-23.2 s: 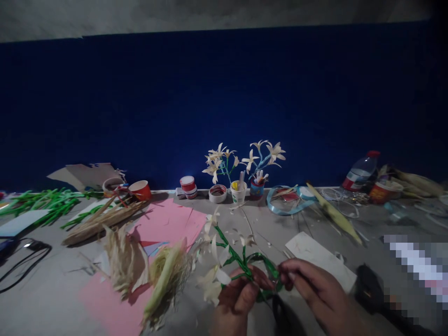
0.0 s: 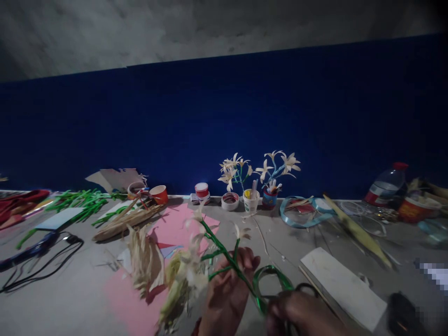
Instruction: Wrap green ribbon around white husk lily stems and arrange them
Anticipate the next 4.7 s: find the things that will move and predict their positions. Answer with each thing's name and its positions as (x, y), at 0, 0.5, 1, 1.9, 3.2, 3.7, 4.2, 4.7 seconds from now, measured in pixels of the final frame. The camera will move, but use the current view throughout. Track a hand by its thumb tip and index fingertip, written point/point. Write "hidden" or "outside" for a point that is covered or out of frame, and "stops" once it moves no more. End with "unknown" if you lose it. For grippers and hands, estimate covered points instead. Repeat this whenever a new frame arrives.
white husk lily spray with green-wrapped stem: (225, 255) (234, 260) (239, 266) (204, 250) (205, 247) (187, 239) (238, 225) (246, 231)
left hand: (234, 272)/(241, 269) (241, 280)/(253, 283) (250, 293)/(258, 284) (207, 267)/(213, 249) (208, 259)/(216, 253) (193, 242)/(188, 236) (245, 239)/(241, 238) (255, 247)/(248, 241)

